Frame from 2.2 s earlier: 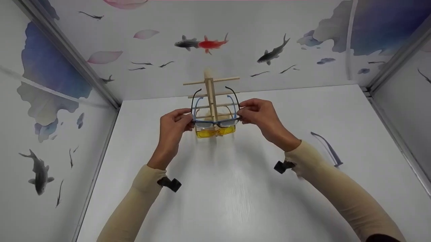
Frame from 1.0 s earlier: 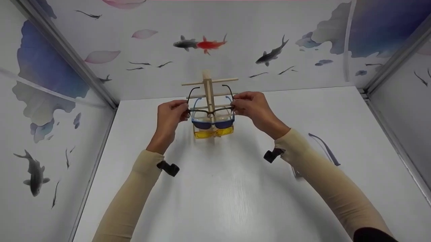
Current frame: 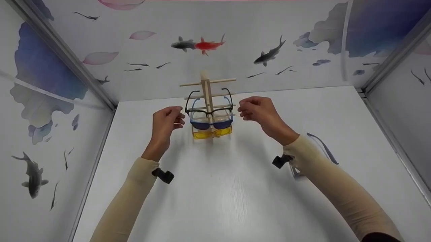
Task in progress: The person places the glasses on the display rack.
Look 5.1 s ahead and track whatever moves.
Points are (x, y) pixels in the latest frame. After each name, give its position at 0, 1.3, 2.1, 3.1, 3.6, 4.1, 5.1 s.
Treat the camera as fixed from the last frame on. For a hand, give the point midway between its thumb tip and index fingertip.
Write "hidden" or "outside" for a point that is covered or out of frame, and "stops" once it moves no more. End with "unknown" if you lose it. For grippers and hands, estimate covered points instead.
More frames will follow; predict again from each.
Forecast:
left hand: (186, 109) (204, 133) (221, 140) (241, 148) (250, 153) (266, 162) (288, 162)
right hand: (242, 105) (280, 125) (299, 132) (331, 140) (338, 147) (337, 153) (336, 157)

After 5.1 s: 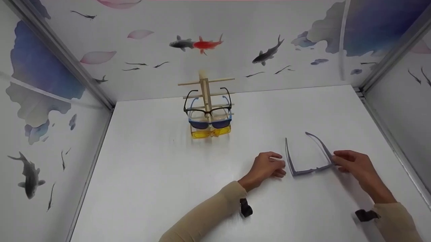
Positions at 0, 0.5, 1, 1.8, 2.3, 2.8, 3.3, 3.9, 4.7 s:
gray-blue framed sunglasses: (314, 170) (314, 170) (312, 171) (299, 168) (290, 165) (283, 161) (279, 155) (276, 149) (271, 140)
left hand: (287, 161) (289, 160) (291, 159) (279, 155) (271, 150) (265, 145) (260, 140) (255, 132) (248, 124)
right hand: (334, 155) (333, 156) (331, 157) (319, 156) (312, 154) (306, 149) (302, 143) (299, 136) (296, 126)

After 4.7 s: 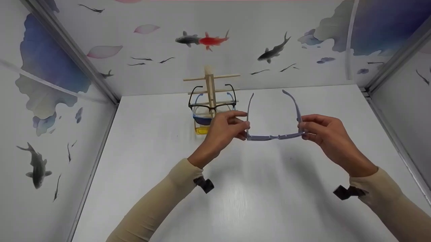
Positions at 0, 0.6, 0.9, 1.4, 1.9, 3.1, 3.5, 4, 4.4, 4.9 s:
gray-blue framed sunglasses: (275, 137) (267, 128) (260, 124) (243, 113) (227, 103) (210, 94) stops
left hand: (252, 121) (242, 111) (234, 107) (217, 98) (203, 88) (190, 83) stops
right hand: (301, 124) (294, 115) (287, 109) (270, 99) (255, 91) (237, 84) (238, 84) (238, 85) (238, 86) (241, 87)

